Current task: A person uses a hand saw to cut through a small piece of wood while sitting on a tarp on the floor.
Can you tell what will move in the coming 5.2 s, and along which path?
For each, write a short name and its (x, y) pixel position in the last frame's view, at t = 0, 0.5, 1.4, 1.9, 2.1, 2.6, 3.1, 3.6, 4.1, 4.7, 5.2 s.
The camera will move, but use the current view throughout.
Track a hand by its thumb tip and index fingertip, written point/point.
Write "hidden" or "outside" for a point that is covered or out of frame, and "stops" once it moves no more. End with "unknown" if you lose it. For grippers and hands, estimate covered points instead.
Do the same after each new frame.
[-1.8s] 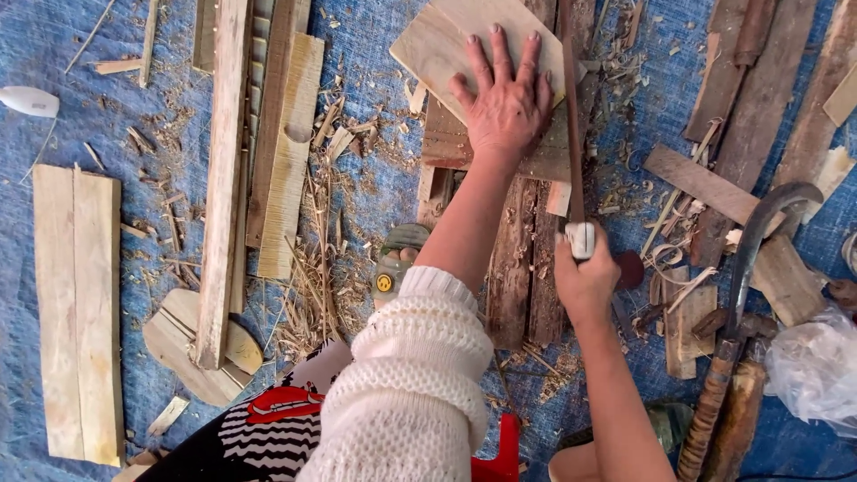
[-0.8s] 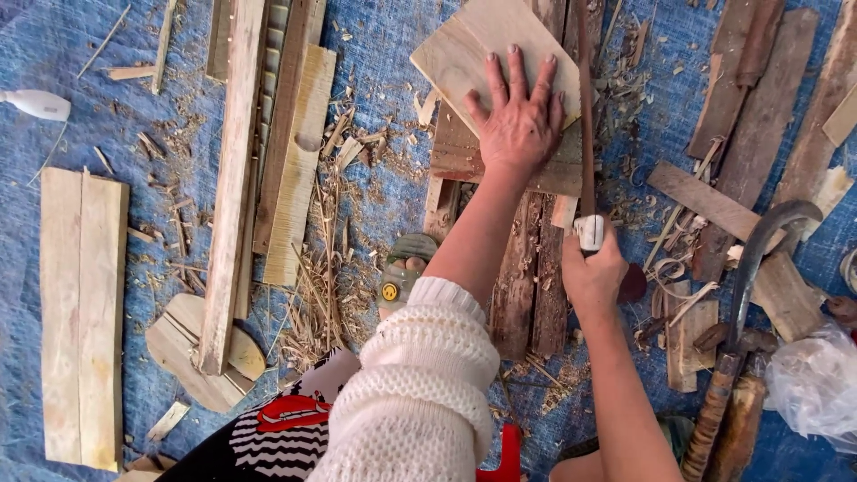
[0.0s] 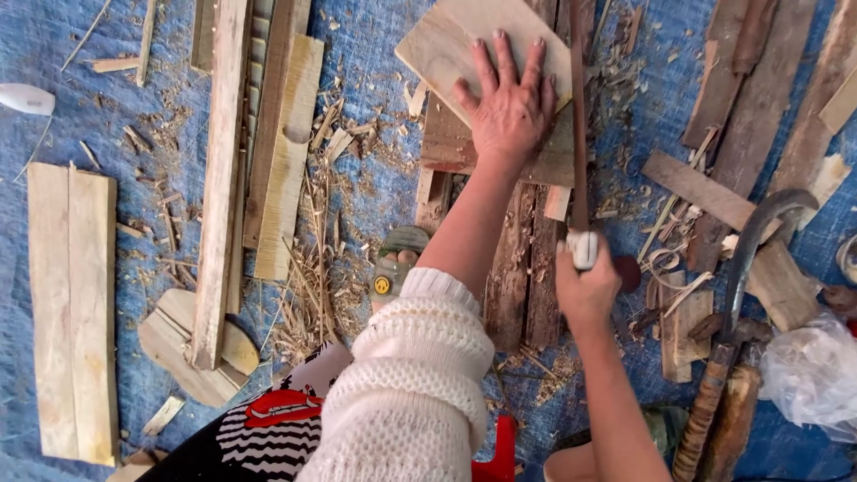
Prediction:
hand saw with rusty frame and white handle: (580, 139) (580, 130) (588, 127) (588, 145) (584, 135) (587, 132) (589, 136) (587, 121) (585, 132) stops
right hand: (560, 250)/(573, 234) (563, 234)/(583, 214) (570, 237)/(585, 222) (569, 262)/(589, 244) (566, 243)/(578, 226) (570, 244)/(588, 224) (566, 239)/(581, 228) (566, 228)/(582, 220) (559, 244)/(574, 229) (559, 246)/(572, 230) (564, 240)/(578, 227)

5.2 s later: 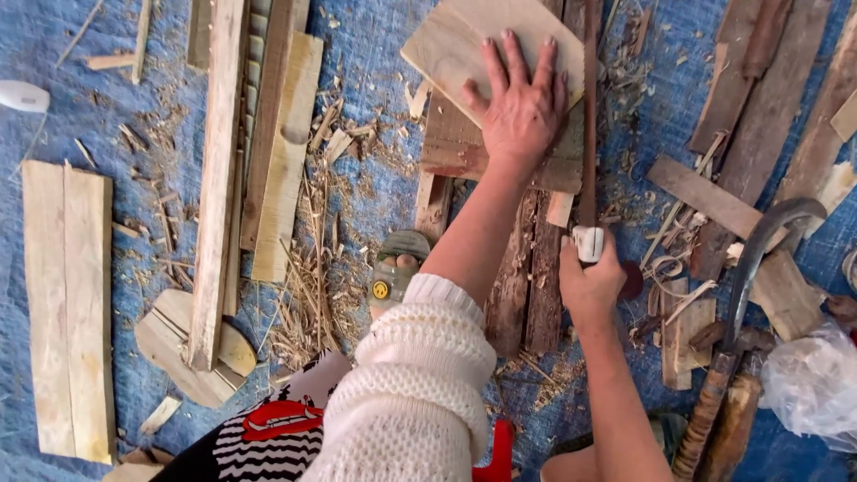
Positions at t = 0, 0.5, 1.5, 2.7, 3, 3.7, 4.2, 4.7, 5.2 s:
hand saw with rusty frame and white handle: (589, 137) (594, 124) (591, 140) (590, 137) (594, 144) (595, 134) (580, 131) (553, 138) (565, 142)
light wooden board with cut corners: (493, 58) (493, 55) (492, 57) (494, 60) (494, 63) (495, 54) (484, 73) (456, 89) (465, 90)
left hand: (562, 77)/(545, 37) (563, 75)/(547, 35) (560, 78)/(544, 37) (561, 80)/(549, 40) (561, 80)/(548, 41) (560, 80)/(549, 41) (546, 103)/(535, 65) (524, 110)/(511, 69) (533, 113)/(509, 70)
right hand: (568, 244)/(583, 232) (576, 219)/(588, 206) (573, 246)/(586, 232) (571, 234)/(587, 219) (573, 243)/(585, 229) (573, 246)/(595, 232) (563, 254)/(576, 243) (552, 266)/(577, 239) (556, 265)/(571, 248)

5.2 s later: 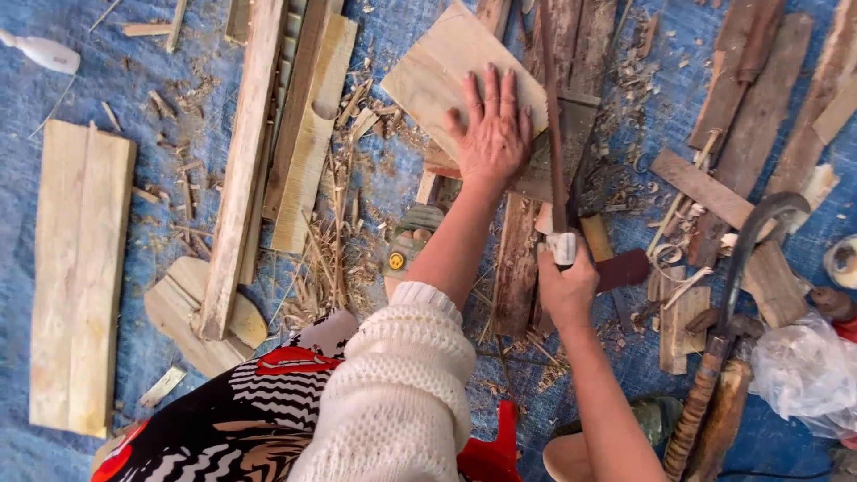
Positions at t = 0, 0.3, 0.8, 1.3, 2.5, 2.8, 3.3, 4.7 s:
hand saw with rusty frame and white handle: (554, 137) (553, 150) (575, 133) (573, 145) (574, 132) (572, 126) (575, 135) (575, 119)
light wooden board with cut corners: (463, 86) (458, 80) (479, 75) (480, 71) (483, 70) (480, 71) (481, 68) (487, 68)
left hand: (525, 110)/(504, 70) (518, 96)/(499, 57) (539, 93)/(525, 53) (547, 89)/(533, 50) (549, 93)/(534, 55) (549, 95)/(535, 59) (549, 94)/(534, 55) (554, 96)/(543, 57)
right hand: (545, 252)/(559, 236) (547, 268)/(565, 246) (561, 254)/(571, 239) (563, 264)/(579, 244) (558, 249)/(580, 226) (558, 240)/(571, 224) (555, 253)/(568, 247) (559, 218)/(573, 203)

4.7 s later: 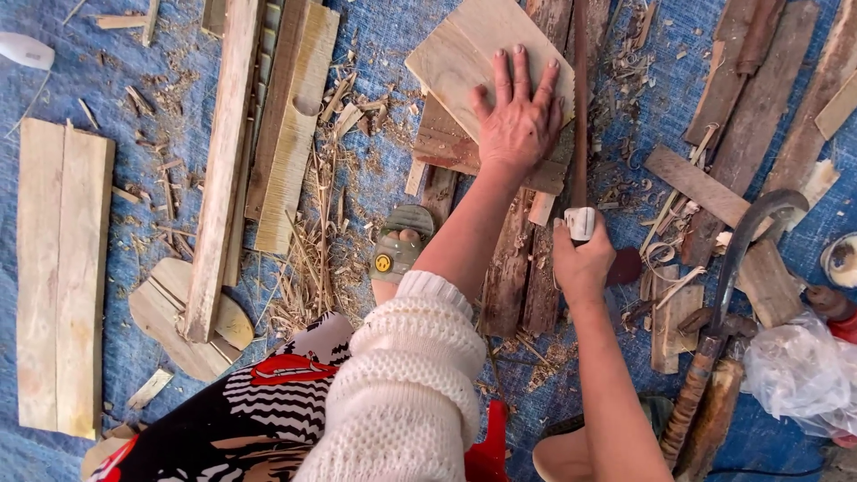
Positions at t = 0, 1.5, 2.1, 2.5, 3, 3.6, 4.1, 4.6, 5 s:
hand saw with rusty frame and white handle: (581, 125) (580, 144) (581, 130) (582, 136) (582, 145) (583, 132) (588, 145) (586, 139) (590, 138)
right hand: (561, 227)/(576, 212) (558, 256)/(574, 239) (554, 246)/(571, 236) (549, 255)/(564, 250) (548, 264)/(561, 253) (552, 244)/(583, 219) (553, 265)/(564, 261) (556, 256)/(579, 243) (559, 255)/(577, 242)

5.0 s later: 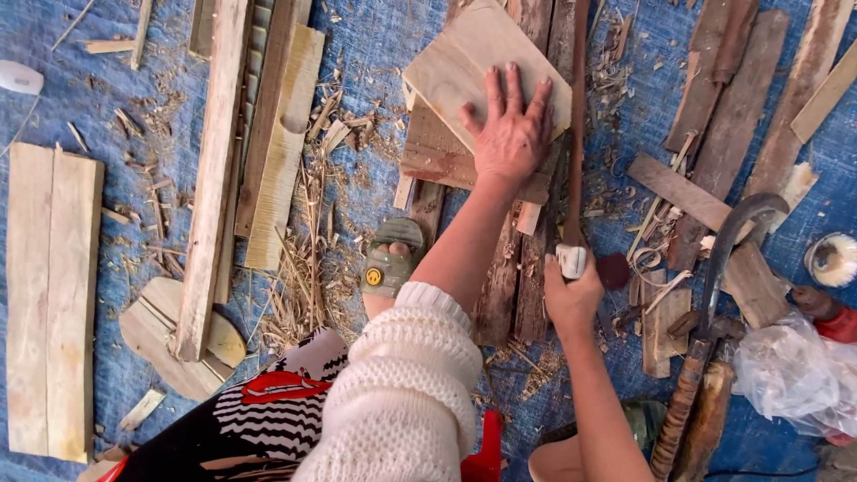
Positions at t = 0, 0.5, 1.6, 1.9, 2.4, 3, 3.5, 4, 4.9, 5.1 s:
hand saw with rusty frame and white handle: (577, 147) (574, 138) (565, 122) (555, 151) (561, 157) (570, 147) (566, 139) (561, 166) (562, 147) (564, 149)
light wooden board with cut corners: (486, 78) (483, 80) (503, 103) (497, 132) (474, 110) (484, 95) (482, 92) (476, 96) stops
left hand: (550, 113)/(544, 80) (549, 111)/(540, 74) (395, 82)/(390, 62) (493, 157)/(490, 135) (532, 132)/(523, 95) (545, 124)/(533, 86) (545, 119)/(533, 80) (533, 115)/(518, 76) stops
right hand: (551, 263)/(568, 249) (549, 242)/(563, 235) (559, 190)/(581, 179) (543, 220)/(567, 216) (547, 257)/(573, 245) (547, 252)/(564, 243) (544, 241)/(562, 231) (541, 288)/(561, 271) (550, 259)/(562, 248) (547, 264)/(562, 251)

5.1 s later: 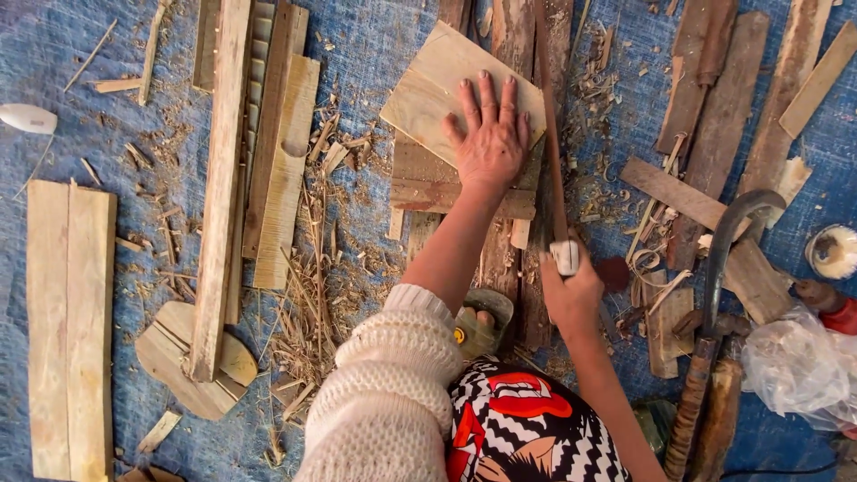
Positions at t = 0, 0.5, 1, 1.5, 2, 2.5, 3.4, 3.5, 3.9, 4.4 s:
hand saw with rusty frame and white handle: (553, 147) (553, 165) (555, 168) (555, 158) (551, 140) (553, 143) (557, 148) (560, 162) (558, 165) (556, 151)
right hand: (545, 259)/(558, 245) (545, 281)/(557, 263) (553, 284)/(569, 263) (552, 262)/(565, 248) (547, 237)/(562, 225) (547, 248)/(557, 236) (550, 259)/(560, 247) (551, 275)/(565, 262) (547, 278)/(563, 261) (551, 254)/(564, 245)

